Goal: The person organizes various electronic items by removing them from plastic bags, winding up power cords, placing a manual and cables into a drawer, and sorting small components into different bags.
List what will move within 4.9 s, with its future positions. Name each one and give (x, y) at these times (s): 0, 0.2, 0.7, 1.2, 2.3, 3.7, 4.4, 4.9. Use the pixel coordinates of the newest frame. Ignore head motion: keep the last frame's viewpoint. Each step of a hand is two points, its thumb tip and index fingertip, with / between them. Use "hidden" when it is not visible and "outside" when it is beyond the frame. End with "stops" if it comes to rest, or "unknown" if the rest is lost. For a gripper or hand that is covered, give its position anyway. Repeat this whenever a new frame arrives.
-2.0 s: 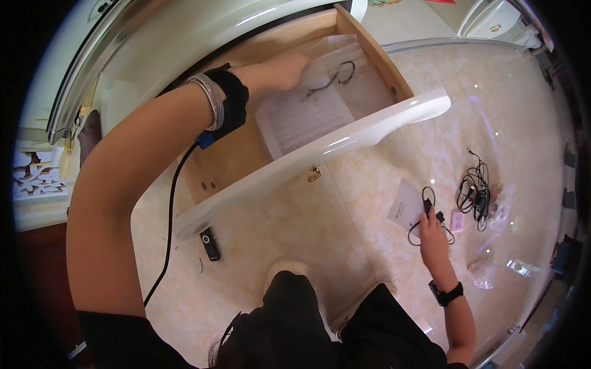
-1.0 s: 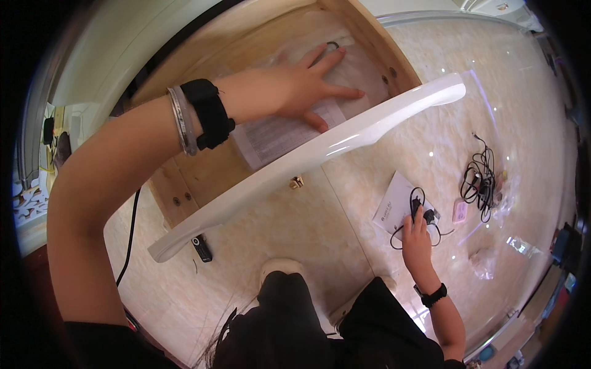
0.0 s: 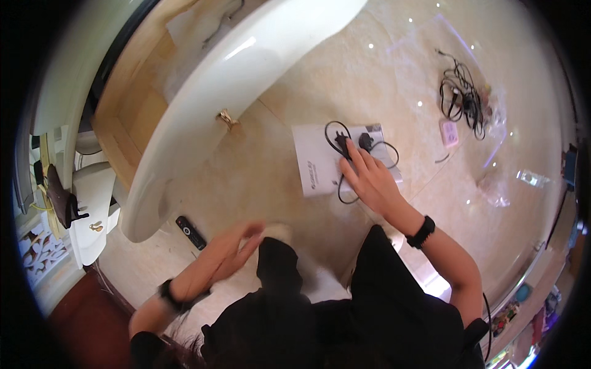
white instruction manual: (334, 160) (322, 160) (321, 148) (317, 140) (285, 163) (329, 174) (200, 26) (225, 16)
small printed paper leaflet: (369, 159) (357, 157) (348, 164) (350, 167) (364, 138) (333, 164) (192, 29) (229, 20)
short black power cord: (358, 155) (348, 163) (368, 161) (383, 151) (406, 156) stops
left hand: (258, 240)/(259, 223) (299, 179)/(294, 166) (293, 161)/(287, 149) (306, 168)/(304, 154) (264, 161)/(264, 155) (296, 185)/(300, 168) (148, 44)/(166, 33) (216, 27)/(219, 27)
right hand: (354, 174)/(348, 158) (341, 181)/(335, 167) (364, 178)/(361, 168) (381, 164)/(376, 155) (381, 140)/(384, 132) (339, 171)/(338, 158) (351, 151)/(353, 139) unknown

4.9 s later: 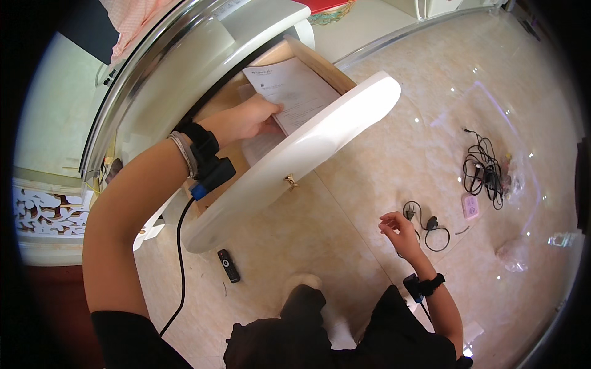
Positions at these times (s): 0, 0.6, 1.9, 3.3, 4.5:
white instruction manual: (291, 94) (301, 95) stops
short black power cord: (426, 226) (426, 226) (397, 222) (277, 83) hidden
left hand: (285, 106)/(287, 104) (286, 117)/(277, 85) (384, 237)/(376, 224) (289, 79)/(296, 85) (327, 137)/(326, 130)

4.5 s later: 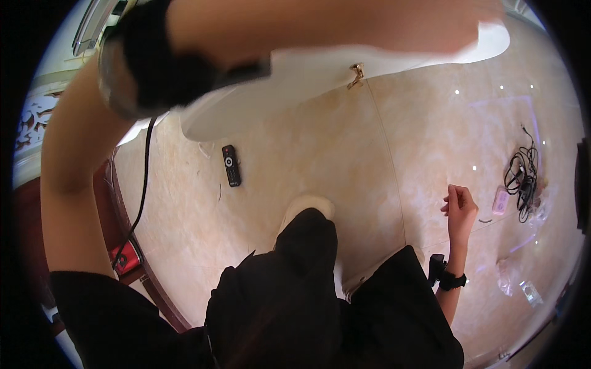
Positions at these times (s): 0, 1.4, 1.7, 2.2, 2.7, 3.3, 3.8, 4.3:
tangled black cables with adapter: (522, 178) (518, 164) (515, 159) (474, 180) (475, 179) (477, 179) (497, 190) hidden
left hand: (446, 35)/(444, 29) (431, 139)/(436, 137) (442, 143)/(450, 133) (455, 132)/(440, 121) (480, 165)/(464, 167) (475, 182)/(472, 178) (486, 181)/(487, 172) unknown
right hand: (450, 189)/(449, 191) (510, 176)/(525, 168) (506, 174)/(522, 158) (475, 203)/(492, 191) (469, 196)/(479, 202) (456, 197)/(474, 190) (485, 206)/(485, 201) (484, 204)/(485, 197)

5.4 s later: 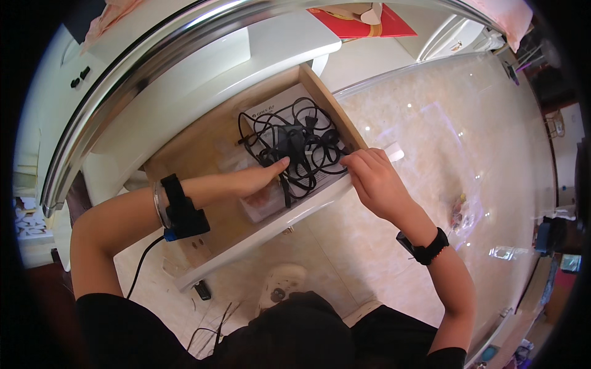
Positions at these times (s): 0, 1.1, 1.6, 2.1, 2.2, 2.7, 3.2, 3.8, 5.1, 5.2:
tangled black cables with adapter: (286, 146) (323, 149) stops
small clear bag with metal parts: (444, 197) (444, 197) (444, 197) (444, 197) (441, 195) (455, 208) (461, 238) (417, 254) (423, 256) (429, 255)
left hand: (288, 161)/(274, 187) (242, 175)/(282, 153) (383, 223)/(396, 217) (430, 188)/(430, 174) (429, 187)/(427, 172) (437, 196)/(438, 191) (439, 229)/(437, 223) (415, 242)/(410, 241) (412, 228)/(408, 225) (412, 220)/(409, 219)
right hand: (353, 171)/(348, 164) (458, 181)/(459, 170) (432, 240)/(437, 234) (418, 242)/(431, 232) (418, 241)/(431, 230) (415, 243)/(430, 231) (443, 239)/(442, 231) (416, 247)/(413, 247) (424, 249)/(424, 249) (435, 247)/(432, 246)

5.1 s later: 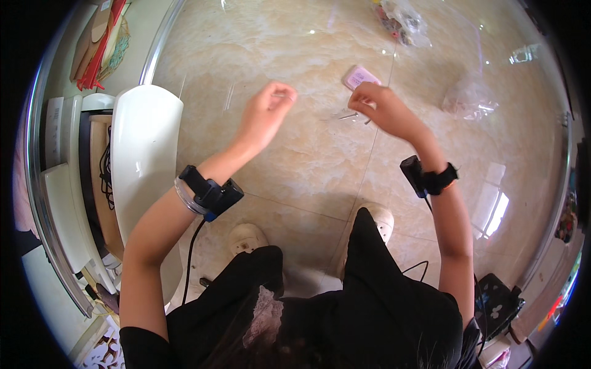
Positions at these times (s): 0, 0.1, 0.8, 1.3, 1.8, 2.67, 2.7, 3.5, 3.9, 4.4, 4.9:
tangled black cables with adapter: (106, 171) (106, 171) (106, 171) (106, 171) (106, 171) (106, 171) (106, 171) (106, 171) (106, 171) (126, 187) (129, 180)
small clear bag with metal parts: (347, 118) (356, 109) (328, 114) (278, 96) (83, 255) (140, 221) (140, 221) (142, 224) (142, 224) (146, 221) (144, 217)
left hand: (296, 98)/(294, 97) (286, 90)/(287, 91) (323, 118)/(322, 113) (281, 106)/(288, 80) (101, 242)/(92, 229) (148, 221)/(147, 212) (148, 220)/(147, 211) (157, 243)/(154, 222) (159, 240)/(151, 216) (164, 241)/(157, 212) (164, 232)/(154, 205)
right hand: (356, 103)/(358, 103) (368, 88)/(367, 90) (330, 102)/(329, 97) (336, 92)/(330, 77) (192, 101)/(176, 103) (132, 163)/(131, 164) (133, 162)/(131, 164) (131, 164)/(129, 166) (130, 166)/(127, 168) (125, 204)/(125, 208) (114, 188)/(114, 189)

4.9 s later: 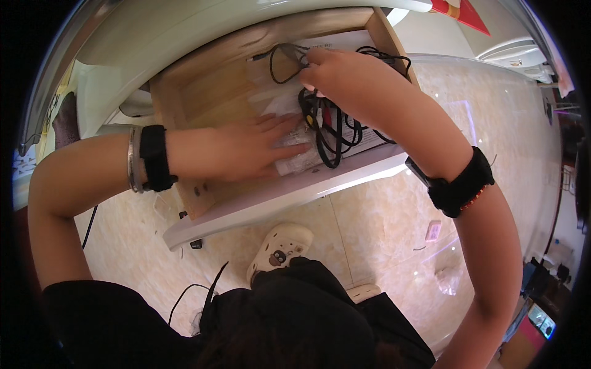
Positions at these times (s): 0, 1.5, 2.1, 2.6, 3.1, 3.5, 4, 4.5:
tangled black cables with adapter: (332, 103) (413, 115) stops
clear bag of colorful small items: hidden (473, 217) (464, 244) (391, 238) (393, 245) stops
small pink box: (433, 231) (433, 231) (433, 231) (433, 231) (429, 227) (423, 232) (469, 233) (272, 203)
short dark twist tie: (419, 248) (419, 248) (419, 248) (419, 248) (415, 242) (409, 244) (425, 254) (440, 254)
left hand: (272, 172)/(305, 147) (421, 227)/(430, 223) (421, 250)/(450, 239) (377, 252)/(398, 243) (418, 224)/(439, 221) (418, 227)/(430, 226) (466, 224)/(469, 224) (235, 207)/(242, 189)
right hand: (325, 86)/(320, 84) (464, 226)/(473, 224) (453, 255)/(463, 250) (417, 247)/(419, 246) (406, 249)/(412, 248) (403, 250)/(408, 249) (420, 255)/(422, 255) (436, 257)/(440, 252)

